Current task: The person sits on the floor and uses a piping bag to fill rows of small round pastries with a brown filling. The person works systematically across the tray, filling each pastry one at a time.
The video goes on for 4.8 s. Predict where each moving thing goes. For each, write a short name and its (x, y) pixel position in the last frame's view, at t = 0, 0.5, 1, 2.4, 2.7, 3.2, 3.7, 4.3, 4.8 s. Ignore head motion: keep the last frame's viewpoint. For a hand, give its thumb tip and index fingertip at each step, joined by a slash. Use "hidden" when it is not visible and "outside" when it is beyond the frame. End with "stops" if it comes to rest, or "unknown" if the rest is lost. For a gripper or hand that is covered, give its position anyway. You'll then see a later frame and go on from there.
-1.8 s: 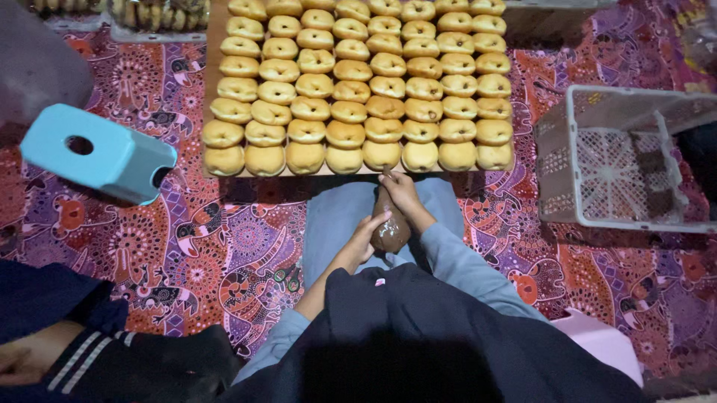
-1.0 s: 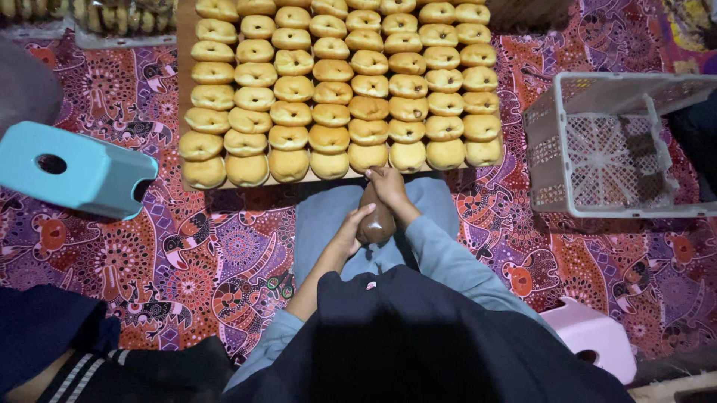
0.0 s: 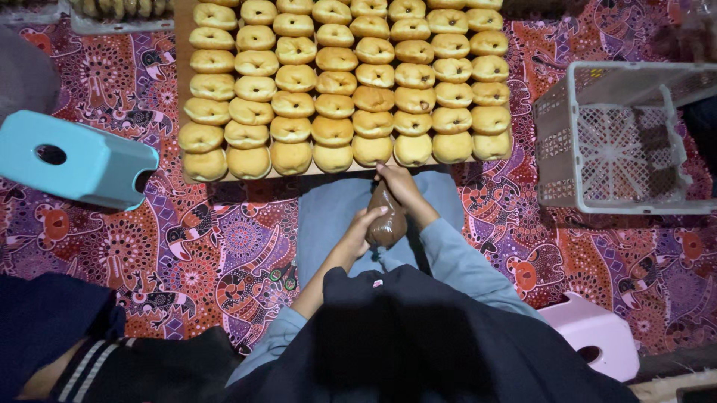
piping bag of brown filling: (385, 218) (394, 212) (402, 184) (394, 179) (395, 179) (401, 180) (410, 166) (412, 163) (409, 159)
left hand: (383, 209)/(390, 207) (395, 209)/(397, 201) (395, 177)/(406, 174) (381, 164)/(397, 167) (383, 166)/(399, 169) (395, 172)/(402, 168) (407, 160)/(413, 154) (405, 152)/(413, 148) (398, 148)/(413, 149)
right hand: (380, 165)/(378, 180) (383, 180)/(385, 166) (383, 147)/(394, 147) (384, 133)/(390, 136) (385, 134)/(391, 139) (386, 136)/(395, 140) (389, 132)/(398, 122) (390, 124)/(402, 122) (385, 122)/(399, 122)

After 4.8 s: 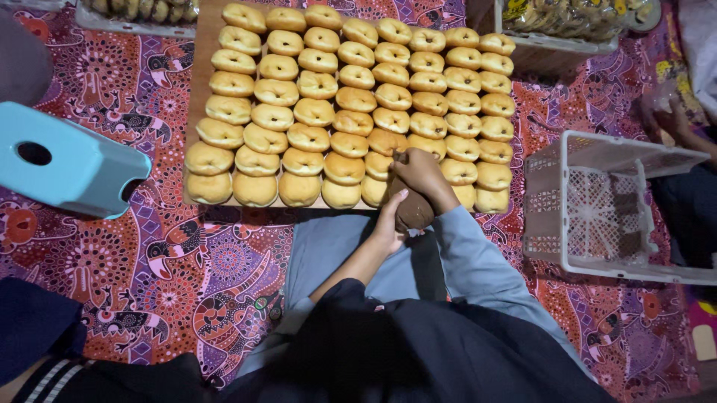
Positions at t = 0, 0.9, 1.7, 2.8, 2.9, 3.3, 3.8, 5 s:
piping bag of brown filling: (411, 204) (410, 200) (411, 202) (426, 210) (427, 207) (423, 207) (430, 188) (441, 225)
left hand: (403, 193)/(416, 194) (398, 187)/(412, 190) (401, 189)/(414, 193) (432, 211)/(428, 198) (427, 212)/(416, 196) (417, 203)/(424, 193) (424, 187)/(429, 178) (402, 145)/(394, 140)
right hand: (392, 165)/(404, 166) (394, 158)/(403, 159) (397, 153)/(401, 153) (408, 183)/(414, 163) (408, 180)/(415, 160) (403, 170)/(412, 164) (406, 153)/(412, 144) (441, 179)/(423, 178)

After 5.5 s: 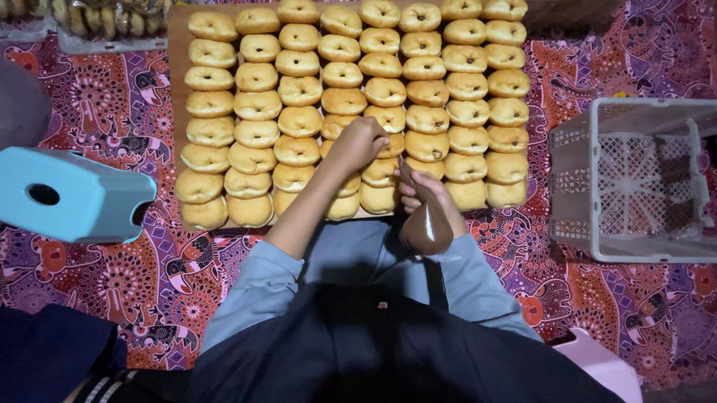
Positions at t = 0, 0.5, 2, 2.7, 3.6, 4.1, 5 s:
piping bag of brown filling: (426, 221) (422, 211) (413, 182) (411, 161) (410, 161) (409, 162) (423, 267)
left hand: (387, 141)/(386, 139) (419, 220)/(404, 202) (395, 196)/(398, 182) (403, 166)/(408, 162) (392, 168)/(407, 165) (391, 171)/(407, 166) (417, 287)/(429, 258)
right hand: (414, 172)/(396, 174) (404, 168)/(401, 176) (392, 144)/(399, 143) (384, 136)/(400, 134) (391, 127)/(400, 127) (394, 123)/(402, 125) (428, 209)/(419, 212)

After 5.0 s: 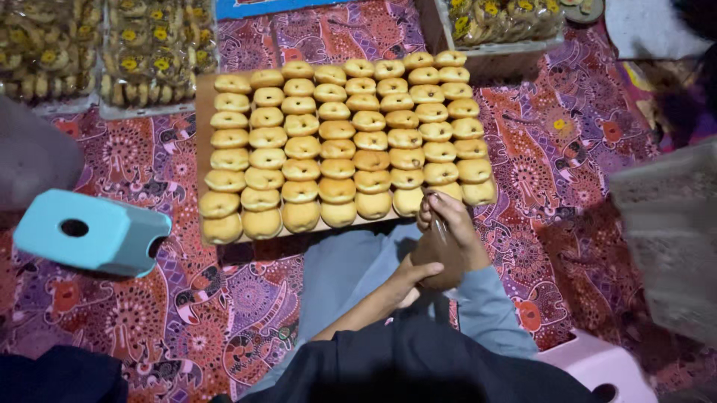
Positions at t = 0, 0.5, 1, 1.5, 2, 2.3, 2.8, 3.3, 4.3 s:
piping bag of brown filling: (438, 252) (449, 273) (425, 212) (426, 168) (420, 159) (417, 159) (411, 161) (413, 160) (459, 241)
left hand: (435, 268)/(441, 247) (458, 286)/(454, 265) (421, 231)/(418, 215) (416, 196)/(407, 183) (416, 182)/(415, 174) (414, 180)/(411, 172) (408, 180)/(414, 173) (408, 181)/(415, 171) (422, 273)/(428, 256)
right hand: (434, 199)/(427, 204) (452, 244)/(440, 231) (411, 186)/(405, 173) (410, 143)/(404, 137) (397, 139)/(400, 144) (395, 142)/(400, 147) (394, 141)/(400, 146) (397, 141)/(401, 144) (470, 205)/(454, 200)

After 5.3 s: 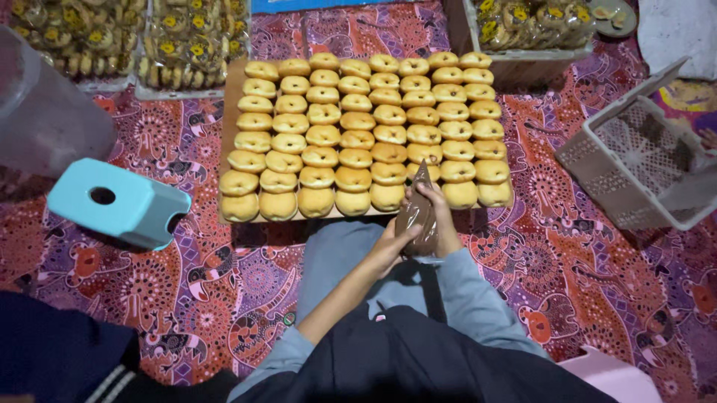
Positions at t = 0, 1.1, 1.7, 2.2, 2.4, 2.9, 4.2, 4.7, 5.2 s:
piping bag of brown filling: (418, 218) (437, 104) (431, 108) (439, 102) (441, 96) (430, 93) (430, 100) (438, 90) (431, 85)
left hand: (415, 228)/(416, 213) (453, 118)/(450, 119) (439, 113)/(447, 109) (442, 112)/(446, 111) (445, 106)/(444, 107) (422, 93)/(435, 95) (414, 96)/(431, 94) (442, 94)/(440, 90) (436, 88)/(436, 86)
right hand: (422, 186)/(413, 184) (409, 99)/(410, 93) (408, 102)/(416, 100) (406, 95)/(423, 94) (414, 87)/(426, 89) (405, 84)/(419, 82) (413, 78)/(421, 78) (412, 71)/(416, 67) (406, 77)/(415, 73)

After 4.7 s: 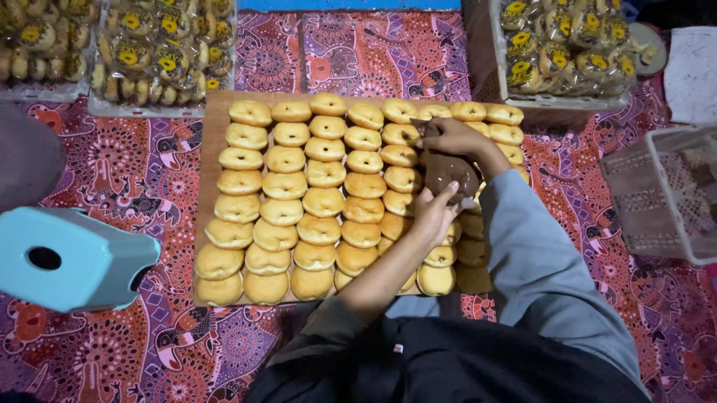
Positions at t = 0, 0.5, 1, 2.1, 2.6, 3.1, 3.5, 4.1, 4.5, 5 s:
piping bag of brown filling: (448, 174) (441, 162) (435, 151) (443, 180) (365, 384) (336, 393) (343, 374) (341, 358) (339, 354) (345, 373)
left hand: (453, 185)/(451, 176) (448, 173)/(447, 167) (433, 163)/(441, 160) (417, 199)/(427, 192) (362, 377)/(373, 358) outside/(349, 389) (351, 384)/(355, 367) (335, 361)/(349, 351) (334, 358)/(349, 348) (348, 384)/(352, 365)
right hand: (421, 145)/(425, 135) (413, 146)/(422, 136) (414, 139)/(426, 129) (422, 133)/(416, 139) (362, 337)/(349, 331) (334, 351)/(331, 341) (333, 332)/(331, 325) (344, 301)/(340, 309) (346, 299)/(345, 306) (345, 330)/(342, 327)

